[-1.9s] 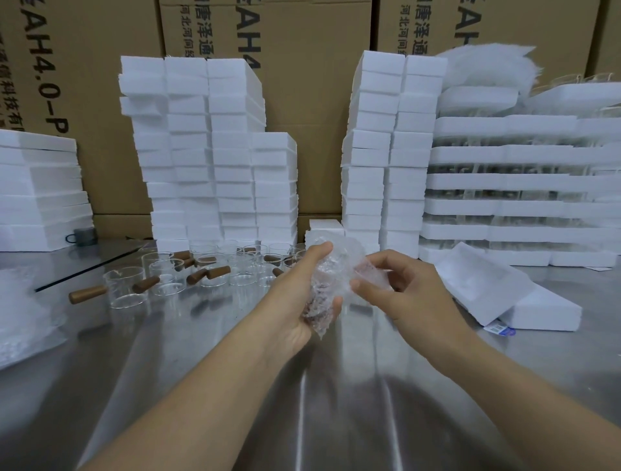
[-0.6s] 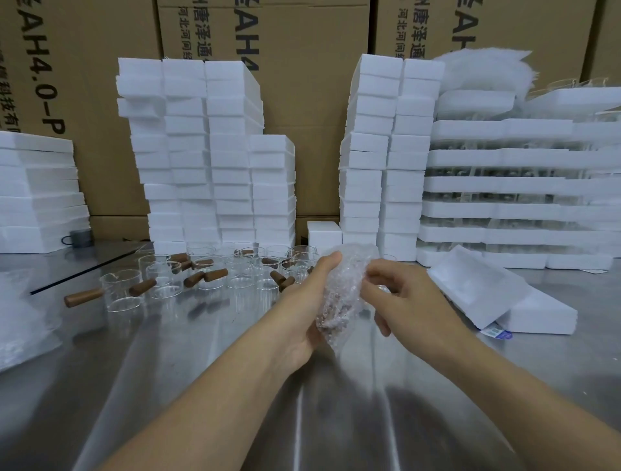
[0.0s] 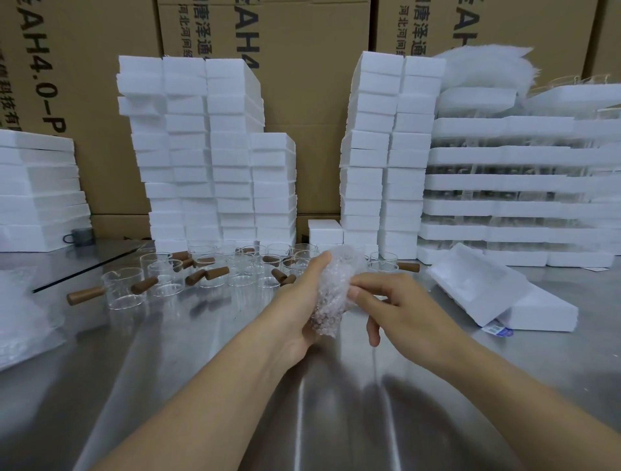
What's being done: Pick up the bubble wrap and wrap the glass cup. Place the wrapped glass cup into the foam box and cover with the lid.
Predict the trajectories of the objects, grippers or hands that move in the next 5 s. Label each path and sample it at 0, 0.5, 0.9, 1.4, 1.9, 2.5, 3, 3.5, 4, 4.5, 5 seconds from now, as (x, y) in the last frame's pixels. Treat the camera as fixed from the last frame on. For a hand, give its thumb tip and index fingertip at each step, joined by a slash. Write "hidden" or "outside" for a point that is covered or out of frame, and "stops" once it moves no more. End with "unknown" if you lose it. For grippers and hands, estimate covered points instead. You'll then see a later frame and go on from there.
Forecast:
bubble-wrapped glass cup: (336, 288) (338, 279) (351, 290) (373, 325) (326, 268) (263, 259) (263, 252) (310, 243) (339, 292) (340, 310) (340, 308)
white foam box base: (479, 282) (479, 282) (479, 282) (479, 282) (481, 275) (476, 271) (373, 269) (337, 324) (345, 337) stops
left hand: (333, 253)/(346, 276) (336, 244)/(345, 257) (344, 251)/(351, 260) (394, 304)/(385, 315) (331, 246)/(324, 254) (240, 229)/(257, 252) (241, 220)/(255, 239) (331, 243)/(309, 232) (348, 305)/(336, 284) (338, 281)/(348, 285) (323, 288)/(344, 285)
right hand: (353, 287)/(352, 310) (351, 282)/(361, 259) (369, 295)/(339, 290) (368, 288)/(371, 308) (425, 316)/(435, 286) (440, 298)/(459, 310) (402, 284)/(402, 268) (363, 336)/(368, 327) (364, 336)/(371, 330) (364, 300)/(362, 308) (356, 306)/(352, 291)

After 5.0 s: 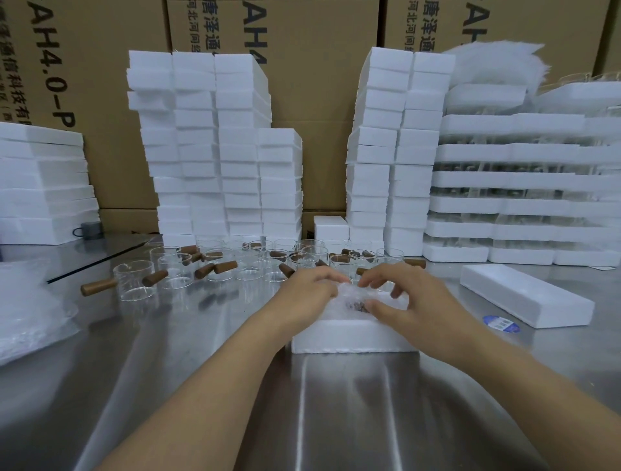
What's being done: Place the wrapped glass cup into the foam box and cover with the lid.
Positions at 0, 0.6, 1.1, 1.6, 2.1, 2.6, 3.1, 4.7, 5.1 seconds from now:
white foam box base: (355, 330) (355, 330) (355, 330) (355, 330) (355, 330) (355, 330) (355, 330) (355, 330) (369, 338)
white foam box lid: (527, 294) (527, 294) (527, 294) (529, 288) (479, 202) (387, 224) (368, 218) (369, 296) (375, 293)
left hand: (331, 283)/(353, 280) (343, 262)/(351, 278) (362, 265)/(360, 282) (369, 307)/(349, 282) (349, 251)/(327, 202) (327, 266)/(337, 220) (306, 197)/(300, 201) (323, 258)/(305, 280) (331, 274)/(309, 303)
right hand: (365, 300)/(361, 286) (356, 306)/(360, 304) (364, 293)/(368, 297) (491, 311)/(507, 285) (491, 245)/(498, 223) (409, 254)/(416, 236) (451, 206)/(445, 185) (398, 283)/(398, 291) (402, 279)/(399, 291)

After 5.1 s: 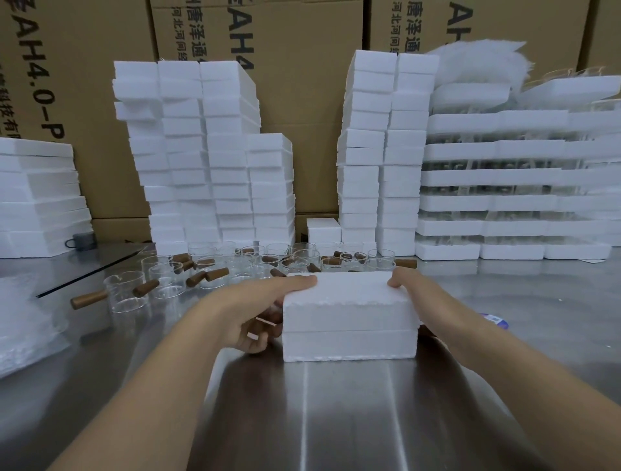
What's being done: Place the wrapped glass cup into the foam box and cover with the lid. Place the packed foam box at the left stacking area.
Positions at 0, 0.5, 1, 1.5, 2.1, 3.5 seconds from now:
white foam box base: (350, 345) (353, 336) (315, 285) (338, 239) (302, 203) hidden
white foam box lid: (350, 301) (355, 292) (312, 238) (342, 203) (289, 156) hidden
left hand: (317, 280)/(298, 309) (322, 273)/(308, 308) (285, 237)/(280, 255) (331, 220)/(326, 241) (272, 195)/(282, 205) unknown
right hand: (389, 282)/(387, 294) (396, 281)/(394, 295) (360, 284)/(372, 214) (354, 274)/(386, 203) (348, 266)/(360, 196) unknown

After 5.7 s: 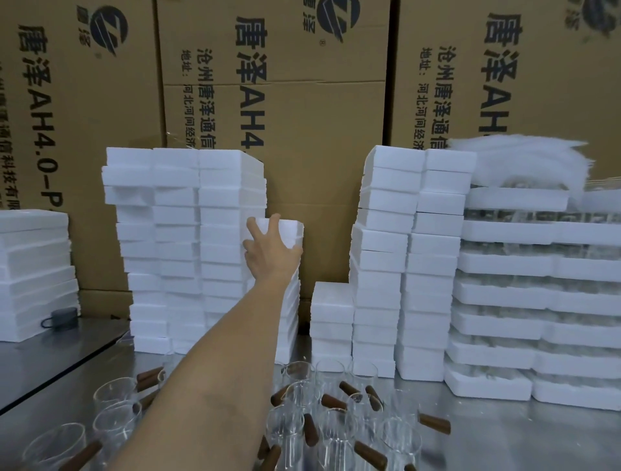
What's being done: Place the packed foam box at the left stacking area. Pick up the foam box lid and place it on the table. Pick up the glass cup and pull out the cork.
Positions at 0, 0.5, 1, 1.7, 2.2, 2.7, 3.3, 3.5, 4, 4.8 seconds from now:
glass cup with wooden handle: (399, 442) (399, 442) (399, 442) (399, 442) (399, 442) (399, 442) (399, 442) (399, 442) (428, 458) (295, 410)

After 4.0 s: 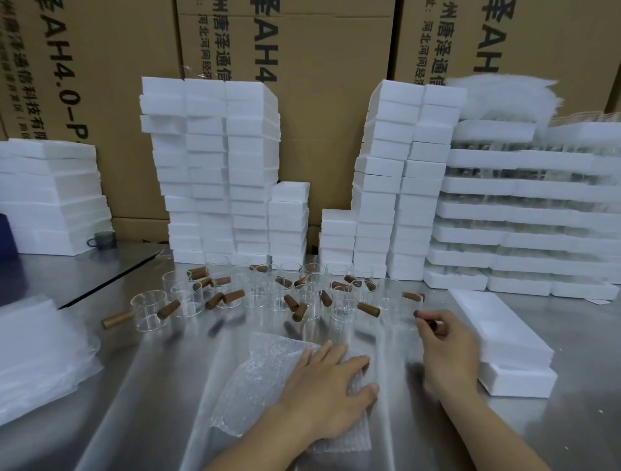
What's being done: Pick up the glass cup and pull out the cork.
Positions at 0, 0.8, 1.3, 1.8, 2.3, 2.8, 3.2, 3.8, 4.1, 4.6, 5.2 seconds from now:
clear bubble wrap pouch: (289, 393) (312, 409) stops
glass cup with wooden handle: (408, 311) (324, 263) (327, 264) (323, 262) (325, 264) (326, 271) (336, 280) (336, 288) (348, 286) (338, 293) (332, 280)
left hand: (376, 382)/(367, 349) (337, 287)/(310, 248) (338, 291)/(309, 251) (338, 295)/(304, 249) (342, 299)/(306, 249) (346, 300)/(311, 253) (349, 316)/(321, 264) (352, 313)/(334, 266) (351, 319)/(331, 269) (345, 315)/(330, 271) (322, 296)/(314, 274)
right hand: (419, 319)/(416, 314) (359, 300)/(356, 302) (356, 304)/(363, 292) (352, 302)/(355, 290) (371, 283)/(345, 295) (371, 286)/(347, 291) (372, 284)/(364, 284) (349, 296)/(343, 298) (335, 306)/(365, 285) (330, 313)/(356, 291) (353, 308)/(338, 321)

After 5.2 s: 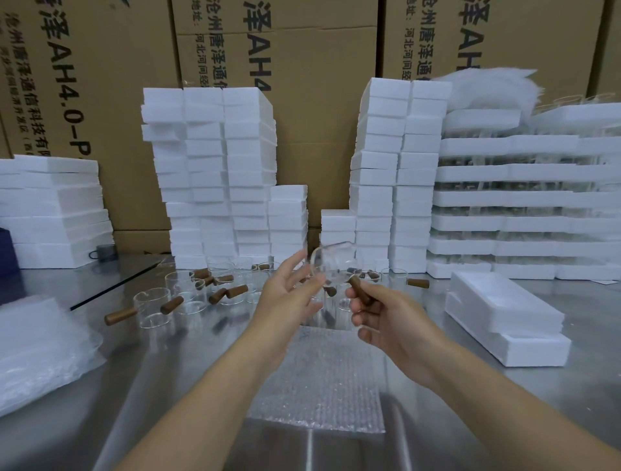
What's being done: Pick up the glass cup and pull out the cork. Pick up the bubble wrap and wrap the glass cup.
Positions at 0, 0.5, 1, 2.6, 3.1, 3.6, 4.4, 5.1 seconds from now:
clear bubble wrap pouch: (317, 380) (312, 367) (317, 318) (375, 315) (372, 316) (369, 319) (354, 293) (348, 303)
glass cup with wooden handle: (335, 263) (375, 258) (326, 313) hidden hidden (334, 301) (337, 292) (338, 304)
left hand: (326, 272)/(316, 252) (351, 328)/(336, 341) (316, 273)/(318, 286) (342, 252)/(353, 279) (336, 257)/(335, 251) (338, 283)/(339, 280) (339, 274)/(338, 271) (337, 278)/(343, 280)
right hand: (357, 282)/(343, 296) (375, 281)/(365, 290) (355, 317)/(358, 340) unknown

